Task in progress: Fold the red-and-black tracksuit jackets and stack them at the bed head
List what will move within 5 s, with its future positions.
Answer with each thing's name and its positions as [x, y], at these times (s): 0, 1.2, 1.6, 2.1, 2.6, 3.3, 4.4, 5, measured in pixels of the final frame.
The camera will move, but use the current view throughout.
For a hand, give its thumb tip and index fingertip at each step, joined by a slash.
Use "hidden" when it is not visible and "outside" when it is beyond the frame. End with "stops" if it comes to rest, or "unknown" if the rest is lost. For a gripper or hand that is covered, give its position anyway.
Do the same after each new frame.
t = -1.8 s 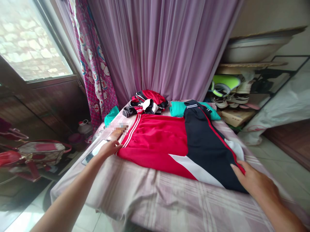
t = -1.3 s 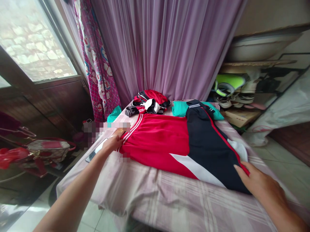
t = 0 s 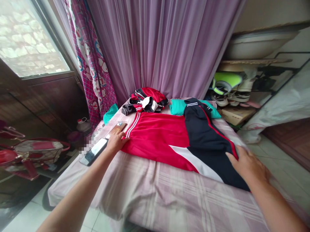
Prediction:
left hand: [129, 138]/[126, 138] [141, 146]/[141, 143] [142, 146]/[142, 143] [133, 132]/[129, 129] [132, 133]/[130, 131] [144, 140]/[144, 134] [145, 148]/[146, 140] [146, 148]/[147, 142]
right hand: [227, 150]/[233, 146] [204, 113]/[207, 110] [194, 104]/[194, 104] [170, 147]/[168, 141] [230, 169]/[216, 164] [175, 144]/[173, 136] [228, 167]/[229, 170] [183, 151]/[183, 142]

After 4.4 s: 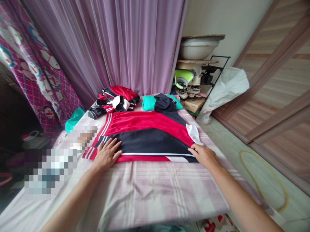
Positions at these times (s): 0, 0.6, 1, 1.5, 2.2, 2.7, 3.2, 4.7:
red-and-black tracksuit jacket: [145, 139] [146, 139] [147, 142] [147, 142] [150, 144] stops
left hand: [120, 151]/[121, 143] [121, 151]/[122, 144] [114, 130]/[115, 131] [115, 116]/[116, 113] [107, 129]/[112, 128] [108, 129]/[112, 128] unknown
right hand: [190, 148]/[191, 150] [156, 144]/[156, 136] [169, 115]/[167, 115] [165, 103]/[168, 101] [176, 132]/[176, 133] [175, 126]/[173, 128] [178, 133]/[169, 129] [176, 120]/[175, 121]

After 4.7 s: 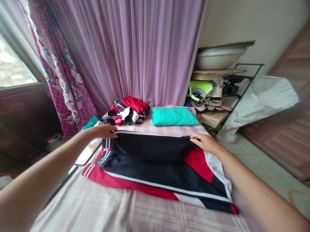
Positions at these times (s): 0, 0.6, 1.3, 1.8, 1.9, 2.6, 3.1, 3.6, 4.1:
red-and-black tracksuit jacket: [157, 166] [155, 165] [155, 164] [154, 164] [155, 164] [155, 164] [153, 164] [155, 165] [150, 171]
left hand: [117, 137]/[117, 134] [126, 140]/[126, 134] [135, 141]/[135, 142] [136, 134]/[134, 136] [135, 138]/[135, 139] [137, 148]/[134, 139] [138, 149]/[134, 139] [107, 153]/[105, 149] [99, 167]/[92, 169]
right hand: [190, 140]/[189, 141] [175, 145]/[172, 141] [174, 153]/[173, 155] [167, 152]/[167, 153] [172, 154]/[170, 155] [172, 146]/[174, 139] [160, 154]/[160, 145] [150, 143]/[148, 140] [119, 138]/[117, 135]

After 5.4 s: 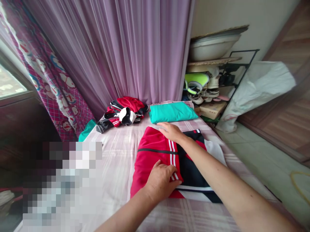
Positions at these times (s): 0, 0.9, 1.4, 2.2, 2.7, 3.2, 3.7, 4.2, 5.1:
red-and-black tracksuit jacket: [170, 161] [168, 168] [166, 166] [147, 149] [162, 161] [163, 166] [163, 172] [166, 162] [165, 160]
left hand: [179, 183]/[176, 176] [147, 167]/[148, 157] [144, 181]/[138, 162] [156, 169]/[155, 148] [165, 167]/[160, 151] [163, 170]/[159, 155] [138, 173]/[137, 172] [136, 148]/[132, 146] [142, 157]/[138, 150]
right hand: [161, 130]/[157, 125] [146, 135]/[145, 132] [148, 131]/[146, 134] [157, 116]/[156, 118] [161, 125]/[157, 123] [147, 134]/[146, 132] [167, 140]/[168, 140] [189, 153]/[192, 158] [188, 154]/[194, 157]

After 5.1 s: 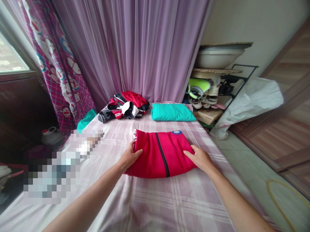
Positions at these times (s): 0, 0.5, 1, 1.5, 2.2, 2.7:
red-and-black tracksuit jacket: [162, 154] [173, 109] stops
red-and-black tracksuit jacket: [131, 102] [131, 102] [131, 102] [133, 102] [131, 104] [129, 126]
left hand: [142, 149]/[138, 143] [154, 103]/[152, 100] [161, 117]/[159, 113] [136, 119]/[135, 113] [130, 124]/[130, 125] [134, 158]/[136, 160]
right hand: [184, 151]/[189, 154] [195, 104]/[199, 106] [178, 116]/[179, 113] [174, 131]/[173, 128] [174, 134]/[171, 131] [144, 152]/[137, 145]

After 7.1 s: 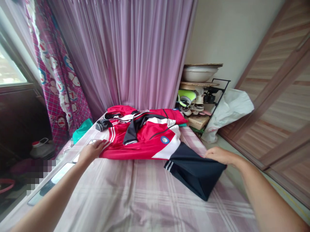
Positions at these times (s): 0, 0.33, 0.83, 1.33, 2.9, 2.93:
red-and-black tracksuit jacket: [153, 140] [149, 150] [146, 155] [148, 147] [148, 154] [148, 155]
left hand: [105, 144]/[104, 146] [102, 157]/[100, 156] [119, 134]/[121, 128] [117, 118]/[116, 120] [97, 163]/[94, 163] [98, 162]/[94, 161]
right hand: [202, 157]/[203, 161] [188, 141]/[192, 145] [166, 128]/[166, 123] [182, 113]/[183, 116] [193, 172]/[201, 176] [191, 170]/[199, 174]

